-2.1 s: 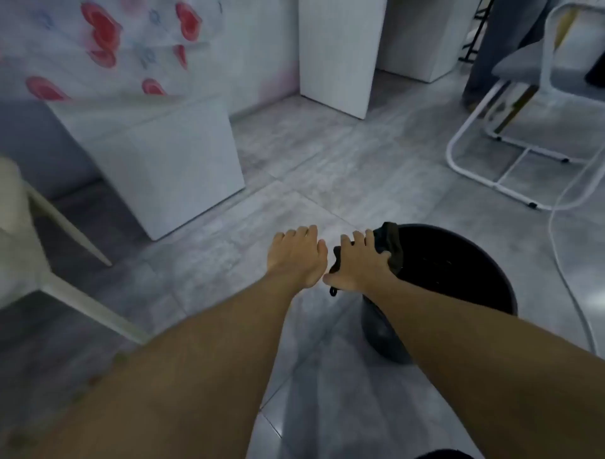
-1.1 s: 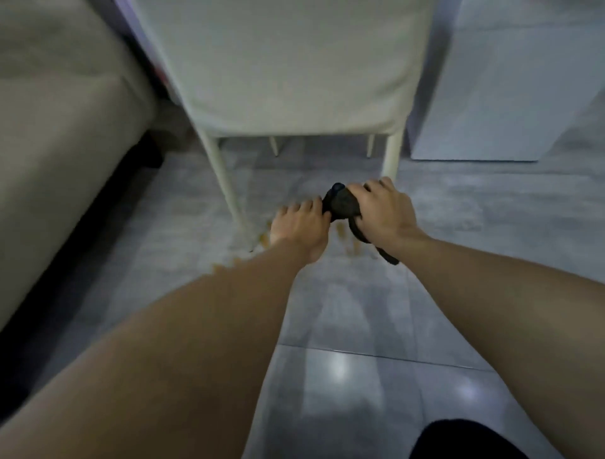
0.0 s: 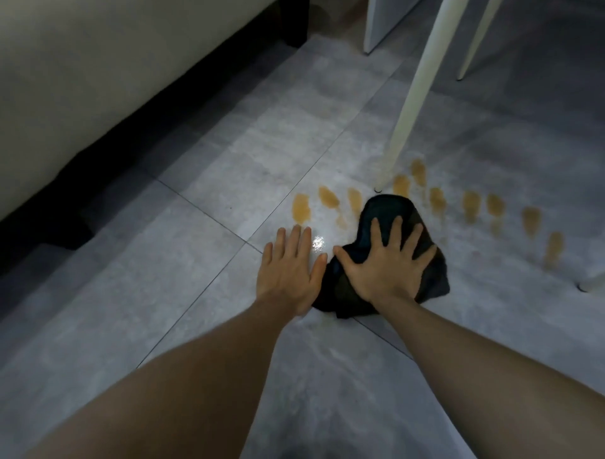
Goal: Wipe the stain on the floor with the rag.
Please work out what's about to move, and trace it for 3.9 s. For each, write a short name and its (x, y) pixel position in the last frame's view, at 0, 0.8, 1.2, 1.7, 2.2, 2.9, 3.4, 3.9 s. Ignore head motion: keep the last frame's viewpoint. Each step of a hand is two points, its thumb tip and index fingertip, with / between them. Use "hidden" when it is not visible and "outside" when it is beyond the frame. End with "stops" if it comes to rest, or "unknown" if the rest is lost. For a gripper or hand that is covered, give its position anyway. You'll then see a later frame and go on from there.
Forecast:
dark green rag: (383, 257) (335, 235) (326, 225) (330, 196) (329, 178) (323, 194) (341, 245) (365, 248)
left hand: (321, 254)/(305, 225) (283, 203)/(275, 184) (285, 202)/(271, 183) (284, 201)/(271, 182) (278, 201)/(271, 183) (279, 204)/(272, 183) (281, 204)/(274, 183) (312, 228)/(296, 199)
right hand: (336, 246)/(377, 216) (312, 225)/(330, 204) (311, 219)/(313, 199) (305, 191)/(315, 173) (301, 175)/(313, 160) (300, 197)/(306, 178) (320, 245)/(323, 222) (345, 244)/(352, 222)

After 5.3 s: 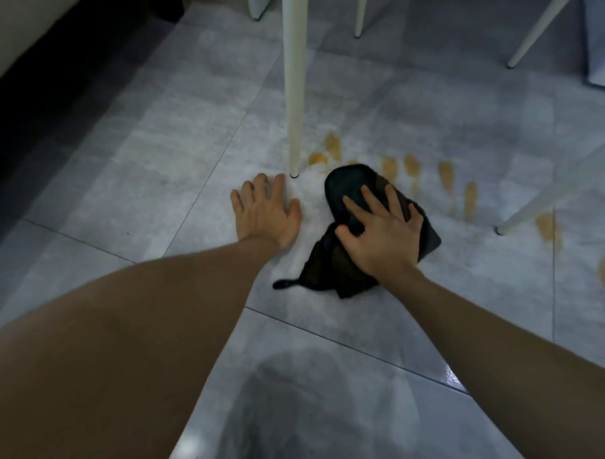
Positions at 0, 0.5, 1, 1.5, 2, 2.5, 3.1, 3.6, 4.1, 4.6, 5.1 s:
dark green rag: (365, 230) (371, 191) (341, 144) (340, 132) (349, 173) (371, 220) (430, 221) (440, 175) (436, 150) (442, 165) (427, 209)
left hand: (294, 201)/(281, 181) (298, 189)/(284, 163) (288, 186)/(273, 159) (294, 178)/(278, 152) (294, 179)/(279, 153) (304, 187)/(296, 185) (385, 192)/(352, 158) (376, 186)/(353, 154) (367, 183)/(354, 153) stops
right hand: (338, 224)/(345, 199) (342, 183)/(353, 164) (308, 137)/(318, 124) (304, 130)/(313, 118) (323, 172)/(330, 156) (350, 214)/(356, 193) (407, 209)/(424, 191) (411, 161)/(429, 147) (407, 139)/(419, 128) (416, 156)/(428, 145) (406, 203)/(414, 185)

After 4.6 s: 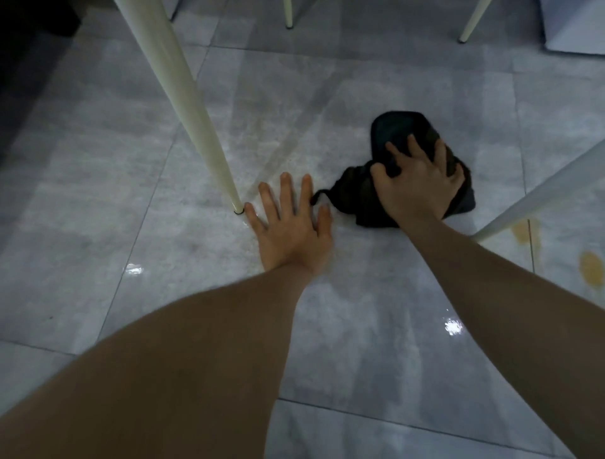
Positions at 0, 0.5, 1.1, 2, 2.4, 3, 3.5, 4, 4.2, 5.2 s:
dark green rag: (403, 172) (393, 228) (455, 340) (526, 317) (523, 247) (544, 255) (543, 287) (588, 352) (594, 350) outside
left hand: (322, 206)/(303, 175) (321, 208)/(304, 177) (384, 269)/(363, 232) (501, 264)/(458, 212) (469, 247)/(459, 208) (466, 245)/(454, 209) (482, 252)/(452, 213) (498, 281)/(480, 264) (532, 284)/(534, 266) (601, 286)/(587, 238)
right hand: (372, 167)/(384, 150) (368, 227)/(375, 201) (436, 334)/(439, 299) (510, 306)/(516, 276) (497, 234)/(499, 211) (526, 243)/(524, 220) (525, 273)/(528, 250) (575, 337)/(582, 310) (571, 335)/(579, 308) outside

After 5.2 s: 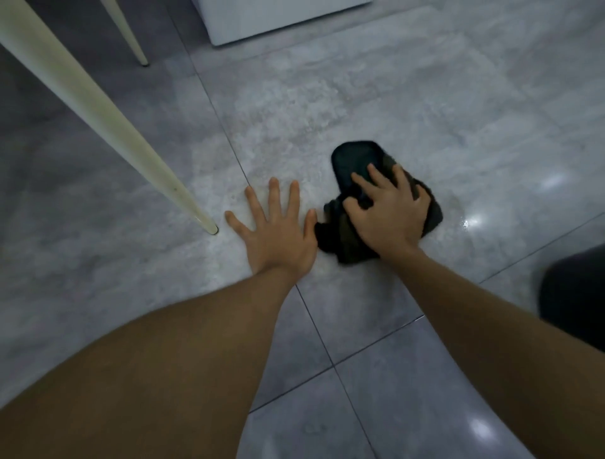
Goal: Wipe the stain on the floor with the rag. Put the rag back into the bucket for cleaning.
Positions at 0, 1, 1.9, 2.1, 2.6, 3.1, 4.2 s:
dark green rag: (374, 202) (378, 246) (272, 325) (263, 371) (170, 367) (241, 327) outside
left hand: (312, 210)/(291, 179) (322, 223)/(310, 195) (210, 325)/(188, 289) (177, 358)/(152, 320) (156, 363)/(145, 326) (238, 314)/(227, 294) outside
right hand: (348, 197)/(354, 178) (358, 244)/(359, 218) (243, 342)/(242, 302) (237, 383)/(227, 339) (163, 345)/(172, 299) (245, 285)/(268, 289) outside

